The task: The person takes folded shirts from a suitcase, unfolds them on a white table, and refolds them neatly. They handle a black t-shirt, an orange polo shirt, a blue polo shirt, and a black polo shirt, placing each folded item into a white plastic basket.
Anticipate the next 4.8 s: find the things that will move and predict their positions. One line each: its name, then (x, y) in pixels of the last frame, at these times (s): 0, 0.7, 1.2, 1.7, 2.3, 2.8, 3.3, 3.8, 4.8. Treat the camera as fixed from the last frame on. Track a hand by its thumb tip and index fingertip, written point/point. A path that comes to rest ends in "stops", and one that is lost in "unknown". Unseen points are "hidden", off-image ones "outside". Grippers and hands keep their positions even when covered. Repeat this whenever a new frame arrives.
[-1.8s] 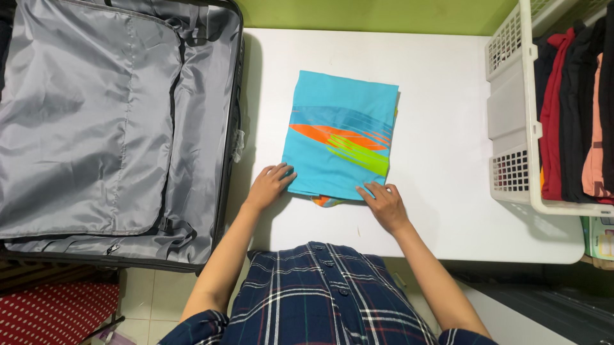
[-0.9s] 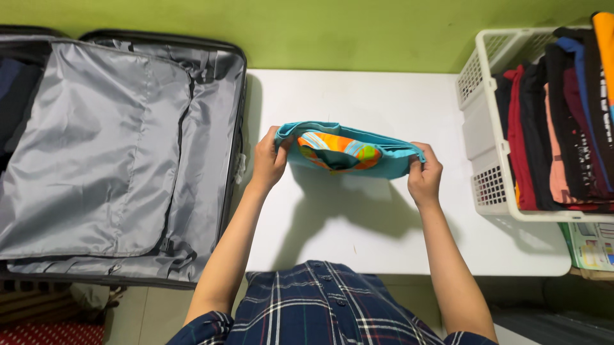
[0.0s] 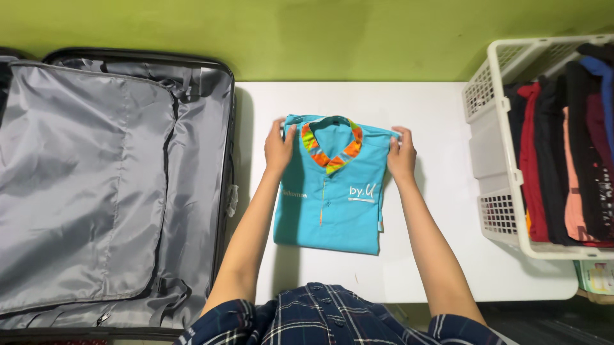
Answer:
turquoise shirt with orange patterned collar: (333, 185) (335, 184) (334, 186) (335, 185) (336, 185) (338, 183) (337, 166) (336, 165) (331, 178)
left hand: (296, 126)/(287, 120) (289, 206)/(282, 204) (288, 213)/(283, 211) (287, 214)/(282, 214) (335, 234)/(334, 205) (332, 193)/(324, 165) (329, 146)/(316, 117) (301, 129)/(284, 115) (292, 181)/(281, 170)
right hand: (392, 138)/(396, 130) (369, 218)/(385, 211) (377, 217)/(384, 220) (381, 218)/(386, 216) (345, 232)/(354, 206) (347, 195)/(362, 169) (349, 144)/(367, 118) (362, 135)/(385, 120) (369, 187)/(377, 182)

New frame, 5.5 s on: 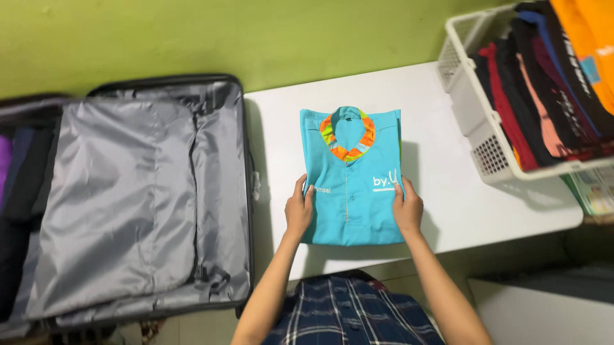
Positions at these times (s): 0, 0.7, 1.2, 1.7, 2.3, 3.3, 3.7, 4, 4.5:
turquoise shirt with orange patterned collar: (352, 178) (486, 173) outside outside (605, 25) outside outside outside outside
left hand: (311, 188)/(306, 176) (438, 180)/(431, 164) (584, 143)/(578, 123) outside (589, 15)/(570, 4) outside outside/(602, 81) (603, 134)/(585, 110) (549, 201)/(528, 175)
right hand: (397, 185)/(398, 176) (556, 192)/(557, 181) outside outside outside outside outside outside (588, 187)/(603, 166)

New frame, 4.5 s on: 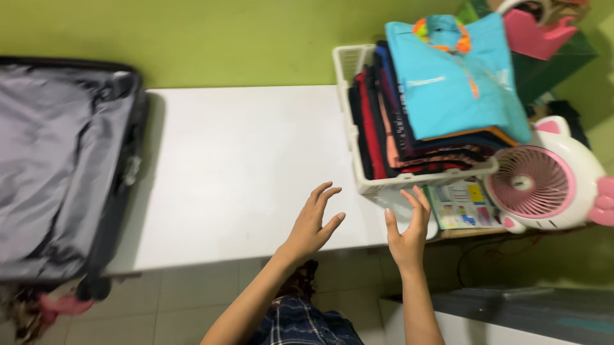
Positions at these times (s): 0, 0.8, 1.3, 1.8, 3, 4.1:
left hand: (342, 217)/(337, 192) (48, 280)/(41, 254) outside outside outside outside
right hand: (387, 211)/(403, 193) (96, 242)/(98, 223) outside outside outside outside

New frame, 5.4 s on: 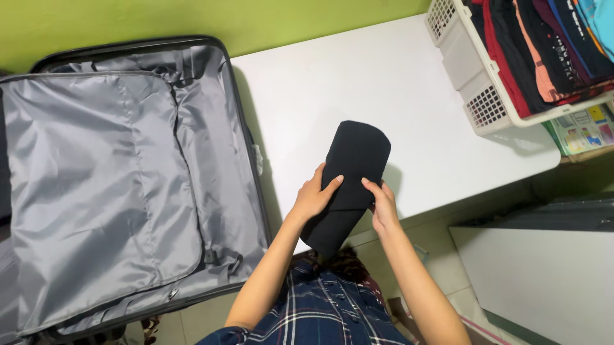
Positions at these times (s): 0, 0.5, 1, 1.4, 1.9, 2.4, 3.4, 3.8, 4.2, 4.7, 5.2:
black polo shirt: (347, 185) (346, 171) (352, 175) (338, 137) (321, 115) (326, 119) (333, 129) (330, 135) (337, 147) (340, 149) (332, 152)
left hand: (341, 178)/(323, 164) (324, 159)/(309, 158) (335, 185)/(308, 181) (314, 132)/(293, 122) (330, 141)/(311, 125) (327, 176)/(296, 154) (299, 175)/(293, 169) (303, 184)/(279, 176) (313, 186)/(290, 170) (297, 145)/(282, 136) (288, 129)/(285, 116)
right hand: (365, 180)/(365, 174) (372, 164)/(378, 169) (359, 145)/(363, 139) (359, 111)/(359, 108) (351, 134)/(355, 133) (363, 145)/(366, 145) (382, 157)/(382, 164) (378, 157)/(387, 149) (375, 170)/(383, 172) (365, 130)/(368, 122) (349, 118)/(347, 103)

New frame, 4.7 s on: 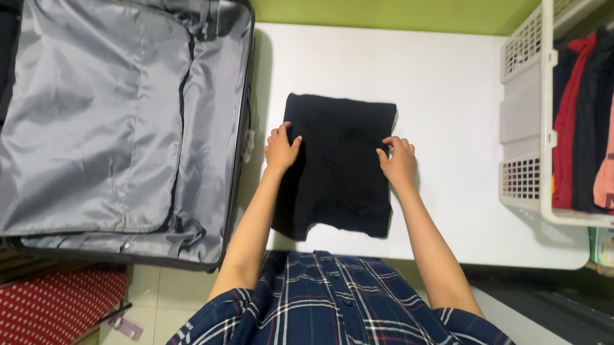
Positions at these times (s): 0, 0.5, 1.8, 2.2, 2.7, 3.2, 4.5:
black polo shirt: (336, 166) (331, 167) (340, 105) (337, 125) (335, 141) (335, 137) (335, 155)
left hand: (299, 140)/(288, 123) (300, 117)/(301, 100) (292, 164)/(297, 152) (293, 190)/(295, 187) (301, 152)/(293, 139) (318, 102)/(301, 88) (304, 182)/(303, 175)
right hand: (378, 150)/(386, 142) (372, 126)/(378, 107) (383, 173)/(381, 160) (380, 198)/(377, 191) (376, 163)/(386, 150) (371, 112)/(383, 86) (406, 180)/(407, 174)

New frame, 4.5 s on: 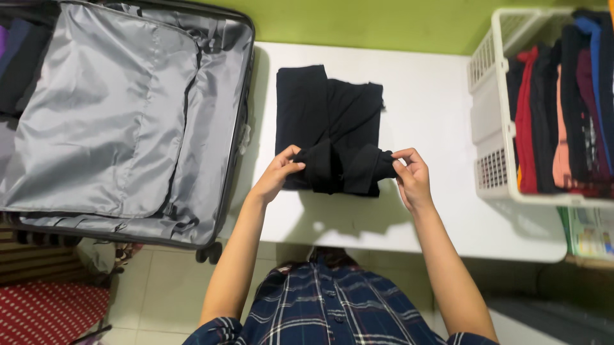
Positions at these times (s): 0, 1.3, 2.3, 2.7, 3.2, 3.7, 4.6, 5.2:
black polo shirt: (331, 139) (329, 175) (324, 148) (326, 147) (326, 141) (324, 141) (325, 144) (327, 138)
left hand: (303, 162)/(302, 157) (314, 213)/(306, 184) (313, 116)/(309, 112) (325, 97)/(316, 96) (327, 77)/(324, 79) (307, 79)/(302, 73) (317, 92)/(309, 76) (316, 154)/(309, 146)
right hand: (395, 161)/(395, 156) (343, 208)/(346, 186) (355, 103)/(359, 97) (334, 85)/(336, 75) (338, 90)/(337, 92) (325, 127)/(334, 132) (335, 133)/(343, 127) (336, 158)/(348, 150)

